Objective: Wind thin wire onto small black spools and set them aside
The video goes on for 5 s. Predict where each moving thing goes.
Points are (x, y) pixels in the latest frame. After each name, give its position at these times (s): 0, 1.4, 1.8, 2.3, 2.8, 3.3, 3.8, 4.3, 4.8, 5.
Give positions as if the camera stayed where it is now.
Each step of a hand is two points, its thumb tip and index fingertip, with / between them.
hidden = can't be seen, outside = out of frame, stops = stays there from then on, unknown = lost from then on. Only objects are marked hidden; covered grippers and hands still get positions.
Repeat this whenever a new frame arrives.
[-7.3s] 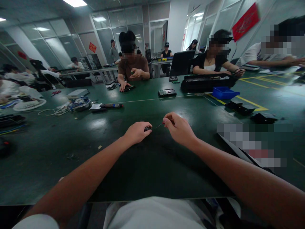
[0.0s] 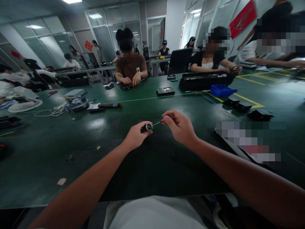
right hand: (164, 117)/(163, 117) (163, 117)/(159, 122) (162, 119)/(158, 121) (162, 118)/(158, 122) (162, 119)/(158, 120) (161, 121)/(160, 117) (166, 113)/(166, 116) (161, 117)/(161, 119) stops

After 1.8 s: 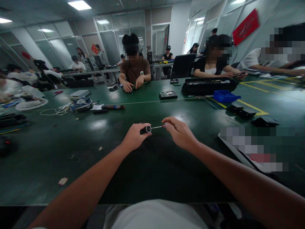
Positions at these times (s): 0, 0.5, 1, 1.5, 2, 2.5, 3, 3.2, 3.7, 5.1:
right hand: (165, 123)/(162, 124) (165, 122)/(161, 125) (165, 122)/(161, 123) (164, 125)/(163, 120) (169, 117)/(169, 120) (165, 121)/(164, 123) (164, 121)/(164, 123) (164, 122)/(163, 124) (167, 122)/(166, 123) (164, 122)/(163, 124)

